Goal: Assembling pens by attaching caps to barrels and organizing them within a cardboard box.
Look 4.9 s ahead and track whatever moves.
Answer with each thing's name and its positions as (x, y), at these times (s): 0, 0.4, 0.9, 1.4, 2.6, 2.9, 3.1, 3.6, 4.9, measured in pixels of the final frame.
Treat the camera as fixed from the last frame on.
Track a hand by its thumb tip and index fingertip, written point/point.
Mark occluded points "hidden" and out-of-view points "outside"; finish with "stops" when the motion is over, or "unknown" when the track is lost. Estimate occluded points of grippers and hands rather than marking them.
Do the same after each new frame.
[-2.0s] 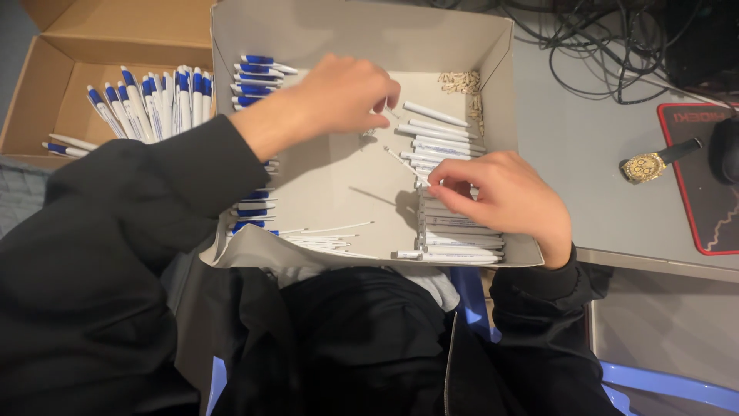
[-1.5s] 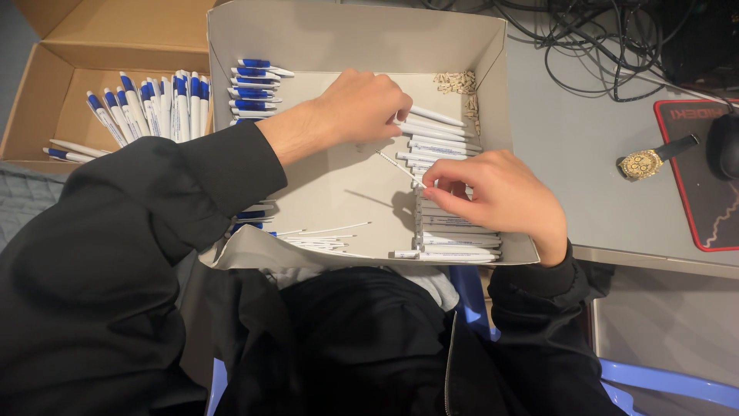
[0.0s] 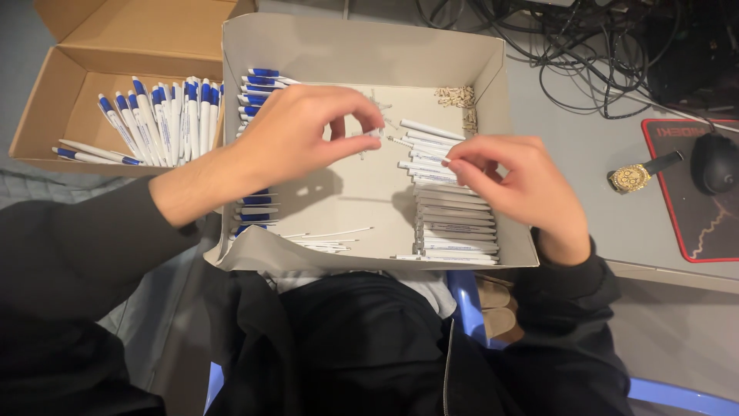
white pen barrel: (371, 138) (358, 149) (346, 153) (360, 163) (361, 184) (358, 179) (358, 179) (362, 177) (367, 179)
thin white ink refill: (420, 149) (403, 148) (396, 151) hidden hidden hidden hidden hidden hidden
small metal spring: (396, 140) (377, 146) hidden hidden hidden hidden hidden hidden hidden
tiny beige pen clicker part: hidden hidden hidden hidden hidden hidden (438, 92) (436, 91) (377, 167)
left hand: (378, 143)/(377, 130) (366, 156)/(363, 146) (355, 162)/(355, 149) (369, 172)/(364, 161) (369, 180)/(364, 178) (368, 176)/(368, 171) (368, 177)/(367, 172) (371, 177)/(372, 158) (372, 178)/(365, 181)
right hand: (453, 166)/(450, 172) (447, 159)/(444, 161) (447, 156)/(445, 161) (394, 162)/(393, 144) (459, 87)/(454, 101) (457, 97)/(453, 103) (456, 101)/(454, 104) (435, 94)/(443, 94) (388, 163)/(382, 166)

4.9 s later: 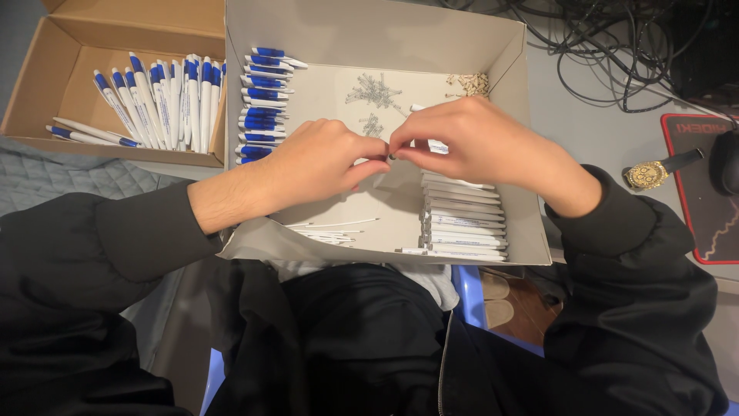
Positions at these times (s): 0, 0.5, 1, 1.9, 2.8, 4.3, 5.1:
white pen barrel: (382, 169) (385, 168) (383, 166) (384, 176) (395, 152) (423, 155) (391, 163)
blue and white pen cap: hidden hidden hidden (316, 79) (362, 144) (384, 154) (322, 166)
left hand: (383, 167)/(376, 169) (271, 66)/(267, 68) (243, 62)/(249, 78) (302, 80)/(305, 73) (346, 140)/(345, 135) (390, 159)/(403, 144) (337, 168)/(346, 164)
right hand: (402, 152)/(396, 154) (404, 146)/(397, 150) (398, 154)/(380, 142) (391, 180)/(380, 176) (393, 161)/(408, 163) (436, 126)/(412, 130) (442, 169)/(426, 158)

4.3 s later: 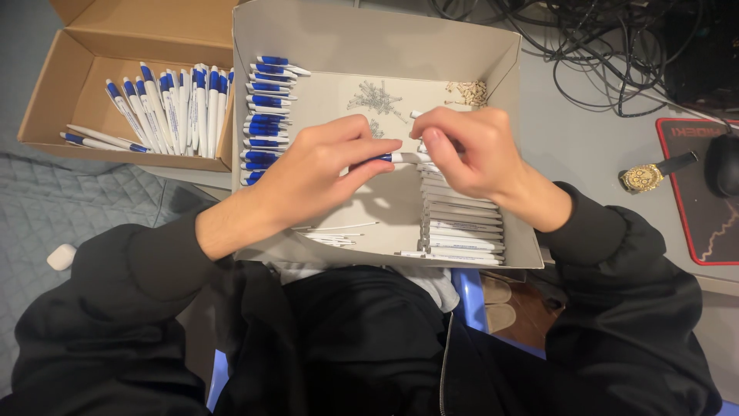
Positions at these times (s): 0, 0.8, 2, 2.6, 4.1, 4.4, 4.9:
white pen barrel: (420, 158) (390, 167) (398, 170) (397, 175) (396, 173) (396, 173) (401, 166)
blue and white pen cap: (383, 158) (324, 170) (336, 176) (337, 178) (336, 179) (338, 177) (339, 171)
left hand: (389, 163)/(401, 148) (338, 171)/(347, 167) (351, 181)/(360, 166) (355, 185)/(358, 170) (352, 185)/(368, 175) (350, 186)/(366, 172) (345, 179)/(359, 177)
right hand: (433, 131)/(410, 135) (440, 173)/(424, 162) (443, 168)/(428, 168) (442, 173)/(429, 183) (447, 162)/(446, 188) (445, 163)/(451, 194) (444, 169)/(429, 168)

